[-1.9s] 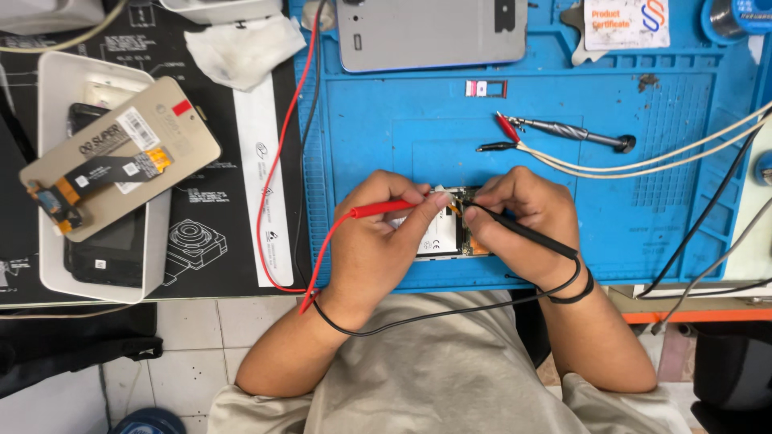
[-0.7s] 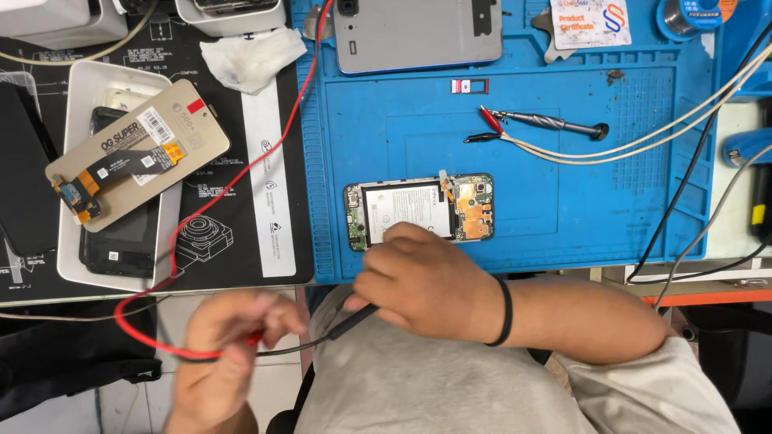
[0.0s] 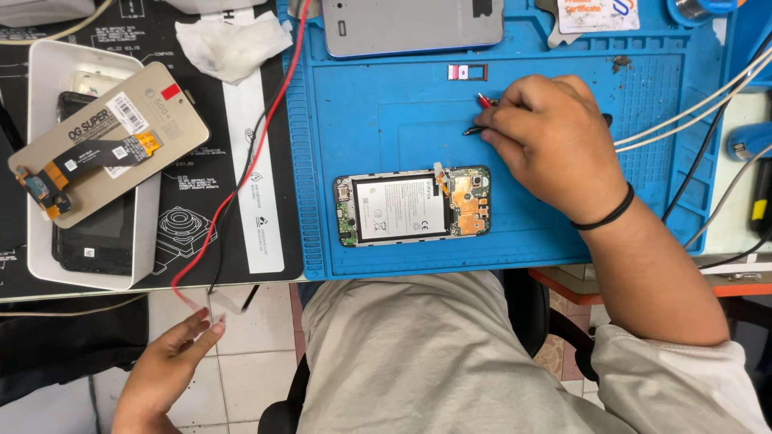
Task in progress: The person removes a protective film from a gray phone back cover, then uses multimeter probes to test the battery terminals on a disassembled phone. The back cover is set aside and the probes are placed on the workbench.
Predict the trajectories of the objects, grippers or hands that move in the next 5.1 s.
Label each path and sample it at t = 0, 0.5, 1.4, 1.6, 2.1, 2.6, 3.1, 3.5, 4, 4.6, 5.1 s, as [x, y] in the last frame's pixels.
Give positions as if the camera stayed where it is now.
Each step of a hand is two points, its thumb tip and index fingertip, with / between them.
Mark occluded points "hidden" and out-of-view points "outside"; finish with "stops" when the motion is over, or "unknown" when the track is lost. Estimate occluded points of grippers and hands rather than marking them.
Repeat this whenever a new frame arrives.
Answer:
black alligator clip on white lead: [476, 129] [507, 134] [487, 157] [486, 157] [479, 160] [477, 156] [480, 155] [478, 158] [512, 159] [520, 131] [502, 162]
red alligator clip on white lead: [485, 102] [485, 102] [485, 102] [485, 102] [485, 102] [485, 102] [485, 102] [485, 102] [485, 102] [496, 118] [480, 166]
left hand: [217, 328]/[207, 322] [391, 239]/[383, 194] [447, 181]/[459, 113] [442, 192]/[461, 114] [451, 177]/[463, 111] [447, 173]/[460, 112] [447, 176]/[464, 103] [448, 176]/[465, 103] [447, 181]/[463, 107] [448, 178]/[462, 105] [445, 178]/[458, 102]
right hand: [487, 138]/[485, 121] [503, 154]/[508, 124] [494, 165]/[488, 148] [493, 166]/[487, 149] [487, 165]/[483, 150] [488, 161]/[485, 145] [488, 160]/[487, 143] [485, 162]/[483, 147] [504, 159]/[505, 143] [503, 127]/[510, 114] [489, 174]/[485, 160]

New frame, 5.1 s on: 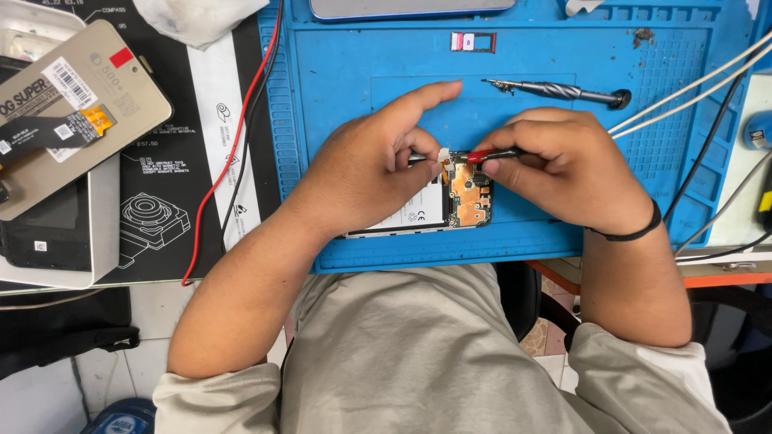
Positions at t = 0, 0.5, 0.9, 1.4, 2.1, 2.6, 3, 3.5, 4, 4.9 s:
black alligator clip on white lead: [501, 153] [491, 153] [489, 153] [487, 155] [495, 149] [490, 131] [475, 157] [472, 160] [471, 163] [455, 160]
red alligator clip on white lead: [476, 158] [467, 160] [465, 160] [464, 163] [467, 159] [461, 171] stops
left hand: [439, 170]/[456, 86] [440, 171]/[458, 83] [438, 170]/[458, 82] [442, 169]/[459, 83] [444, 170]/[460, 87] [440, 174]/[455, 91] [441, 177]/[459, 95] [440, 176]/[458, 97] [441, 176]/[460, 97] [434, 169]/[435, 111]
right hand: [487, 167]/[483, 151] [476, 167]/[472, 157] [476, 167]/[470, 158] [474, 172]/[468, 161] [478, 165]/[469, 149] [488, 148]/[482, 128] [479, 168]/[467, 155] [475, 172]/[464, 159] [472, 173]/[463, 160] [474, 151]/[470, 125]

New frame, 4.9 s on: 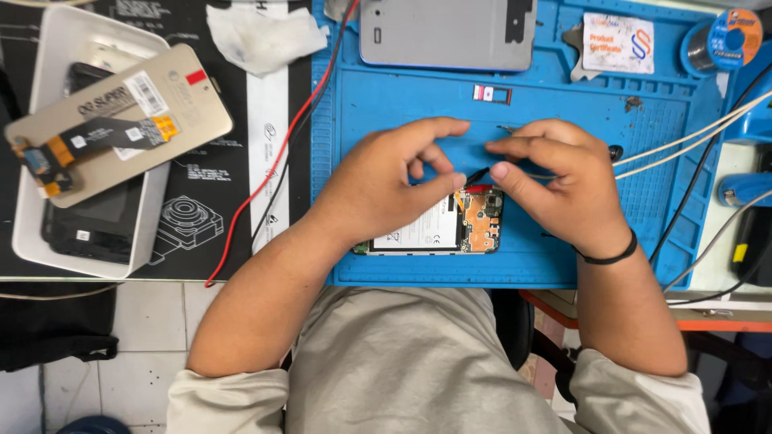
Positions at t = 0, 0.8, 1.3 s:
left hand: [461, 182]/[465, 132] [450, 171]/[432, 147] [450, 176]/[429, 150]
right hand: [495, 169]/[494, 147] [439, 168]/[416, 144] [438, 170]/[418, 145]

